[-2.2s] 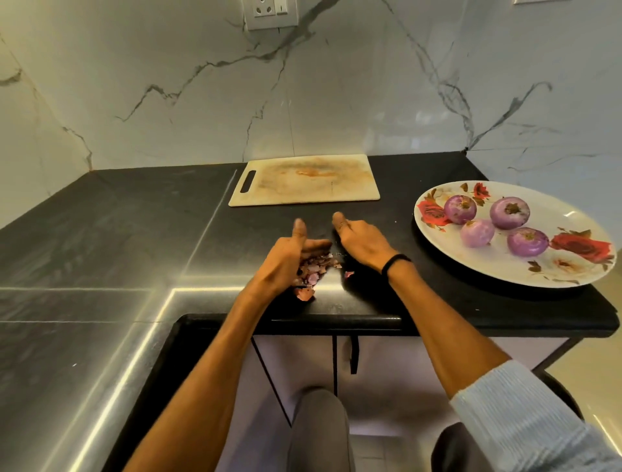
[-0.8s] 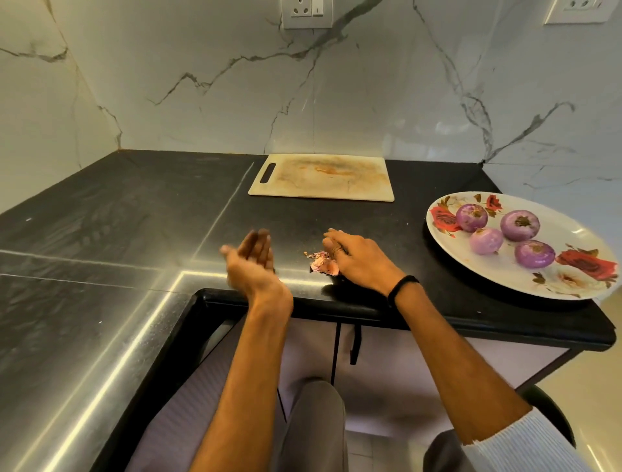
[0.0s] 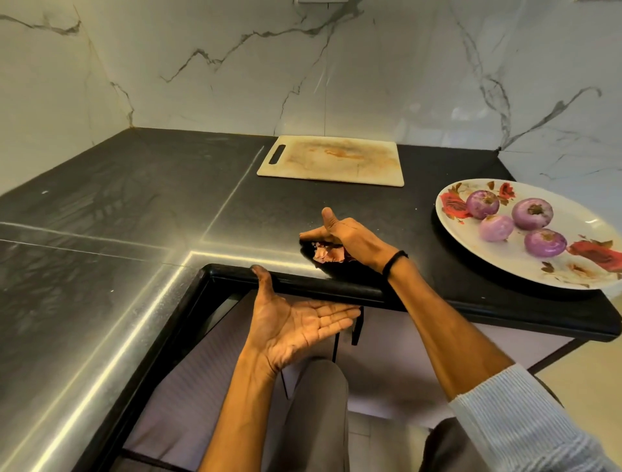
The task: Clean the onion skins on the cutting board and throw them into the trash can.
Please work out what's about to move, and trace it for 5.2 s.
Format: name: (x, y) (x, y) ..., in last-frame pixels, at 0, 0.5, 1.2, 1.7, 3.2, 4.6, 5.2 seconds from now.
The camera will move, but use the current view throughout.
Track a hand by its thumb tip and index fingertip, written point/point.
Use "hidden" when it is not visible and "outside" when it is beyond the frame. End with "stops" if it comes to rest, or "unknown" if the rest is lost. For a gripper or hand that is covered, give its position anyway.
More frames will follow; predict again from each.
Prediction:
pile of onion skins: (328, 253) (314, 307) (302, 313) (310, 313) (492, 402) hidden hidden
left hand: (263, 257)/(344, 296) (302, 291)/(335, 286) (305, 296)/(330, 288) (308, 292)/(340, 297) (485, 385)/(510, 374) (617, 332)/(561, 337) outside
right hand: (323, 211)/(304, 241) (324, 232)/(293, 256) (305, 256)/(298, 269) (344, 221)/(354, 236) (568, 418)/(523, 383) outside/(613, 386) outside

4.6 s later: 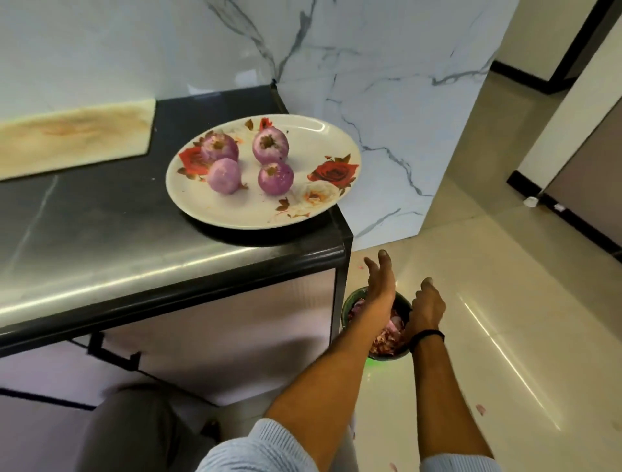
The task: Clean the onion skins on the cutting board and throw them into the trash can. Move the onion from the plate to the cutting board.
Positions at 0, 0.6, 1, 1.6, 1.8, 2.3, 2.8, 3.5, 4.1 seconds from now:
cream cutting board: (63, 138) (63, 138) (63, 138) (63, 138) (49, 139) (39, 186) (18, 205) (5, 204) (5, 204)
left hand: (383, 241)/(365, 258) (362, 233)/(364, 220) outside/(43, 156) outside outside outside outside (218, 199)/(198, 102) (254, 187)/(238, 130)
right hand: (423, 279)/(412, 283) (440, 249)/(424, 258) (239, 155)/(220, 159) (73, 131)/(107, 127) (84, 142)/(120, 143) (92, 181)/(138, 170) (87, 217)/(133, 197) (251, 154)/(292, 126) (258, 150)/(291, 128)

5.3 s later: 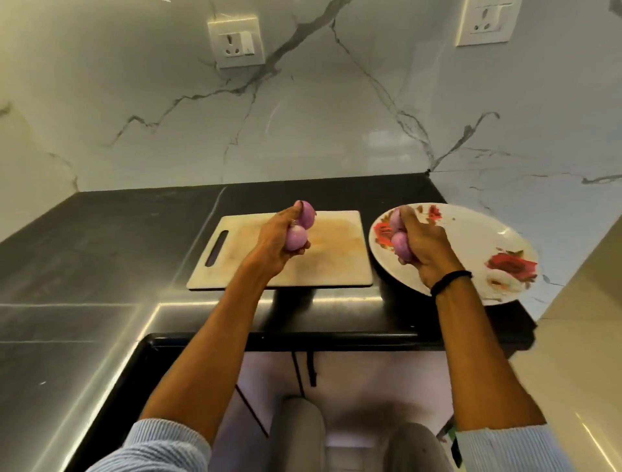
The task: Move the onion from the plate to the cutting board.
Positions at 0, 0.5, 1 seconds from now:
small purple onion: (305, 214) (264, 223) (265, 225)
large purple onion: (399, 220) (300, 222) (301, 226)
left hand: (301, 205)/(303, 216) (275, 220)/(256, 209) (277, 249)/(258, 212)
right hand: (400, 209)/(391, 224) (289, 226)/(314, 211) (285, 241)/(314, 213)

